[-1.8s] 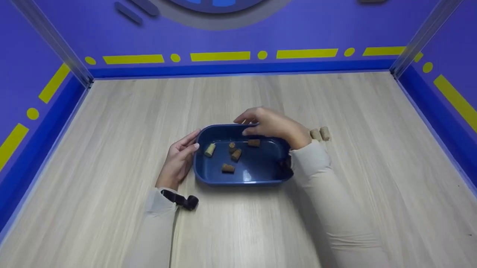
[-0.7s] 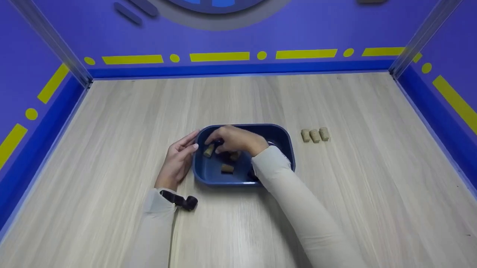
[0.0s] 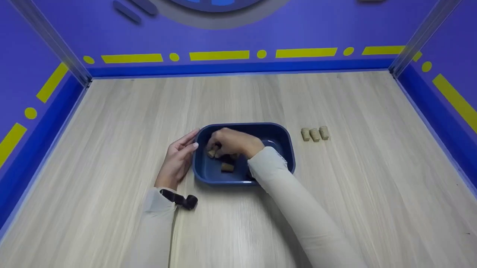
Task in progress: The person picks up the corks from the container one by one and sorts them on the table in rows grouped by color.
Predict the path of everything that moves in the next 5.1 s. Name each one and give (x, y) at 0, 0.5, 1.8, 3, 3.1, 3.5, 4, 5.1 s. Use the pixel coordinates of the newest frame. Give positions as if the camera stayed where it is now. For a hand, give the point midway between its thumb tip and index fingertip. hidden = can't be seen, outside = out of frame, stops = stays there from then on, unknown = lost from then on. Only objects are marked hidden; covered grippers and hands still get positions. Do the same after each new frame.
light tan cork: (213, 152) (217, 152) (237, 131) (301, 116) (307, 117) (322, 123) (333, 128) (334, 133)
right hand: (216, 157) (218, 157) (236, 131) (302, 121) (308, 122) (324, 127) (334, 132) (336, 135)

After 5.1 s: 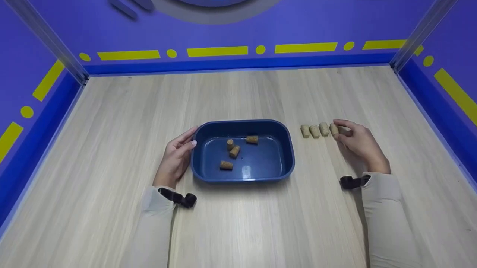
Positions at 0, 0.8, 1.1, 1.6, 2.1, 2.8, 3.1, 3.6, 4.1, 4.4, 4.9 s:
dark brown cork: (252, 139) (252, 139) (252, 139) (252, 139) (252, 139) (252, 139) (252, 139) (252, 139) (251, 139) (247, 144) (245, 147)
right hand: (336, 131) (338, 131) (338, 129) (332, 124) (316, 118) (283, 118) (269, 126) (256, 137) (252, 145) (250, 149) (248, 151)

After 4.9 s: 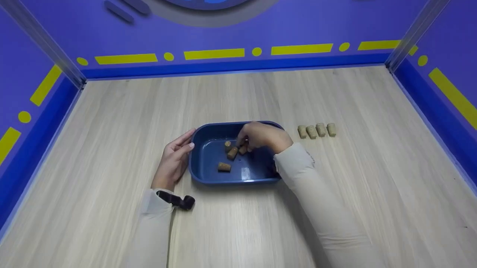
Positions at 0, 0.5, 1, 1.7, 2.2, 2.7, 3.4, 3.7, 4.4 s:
dark brown cork: (243, 149) (243, 150) (243, 144) (254, 130) (273, 124) (294, 127) (304, 136) (306, 141) (309, 147)
right hand: (246, 152) (248, 154) (249, 147) (259, 135) (276, 130) (294, 133) (305, 141) (307, 146) (308, 150)

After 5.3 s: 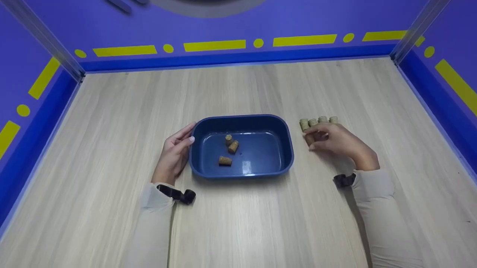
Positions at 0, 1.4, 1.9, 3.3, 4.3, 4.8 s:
right hand: (309, 143) (312, 141) (309, 132) (255, 124) (231, 142) (233, 146)

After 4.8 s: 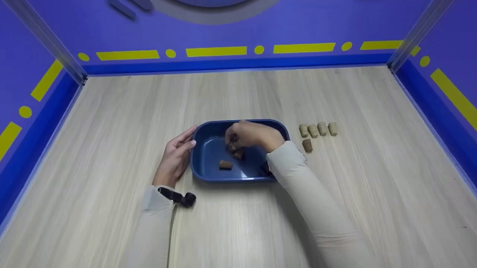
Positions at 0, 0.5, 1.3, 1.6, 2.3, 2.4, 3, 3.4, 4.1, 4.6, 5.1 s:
dark brown cork: (233, 146) (234, 142) (265, 123) (277, 124) (299, 126) (302, 128) (313, 133) (316, 139) (317, 145) stops
right hand: (234, 150) (234, 142) (263, 123) (276, 124) (299, 129) (303, 131) (313, 138) (316, 142) (317, 147) (317, 147) (315, 136)

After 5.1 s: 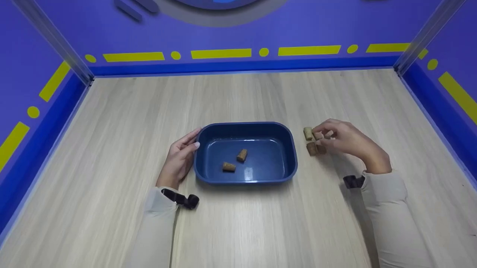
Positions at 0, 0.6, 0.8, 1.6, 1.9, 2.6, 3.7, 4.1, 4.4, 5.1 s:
dark brown cork: (242, 156) (242, 156) (242, 156) (242, 156) (242, 156) (242, 156) (242, 155) (247, 148) (257, 136) (295, 127)
right hand: (319, 140) (302, 131) (296, 130) (261, 137) (253, 142) (245, 153) (242, 160) (246, 151) (260, 141) (297, 132)

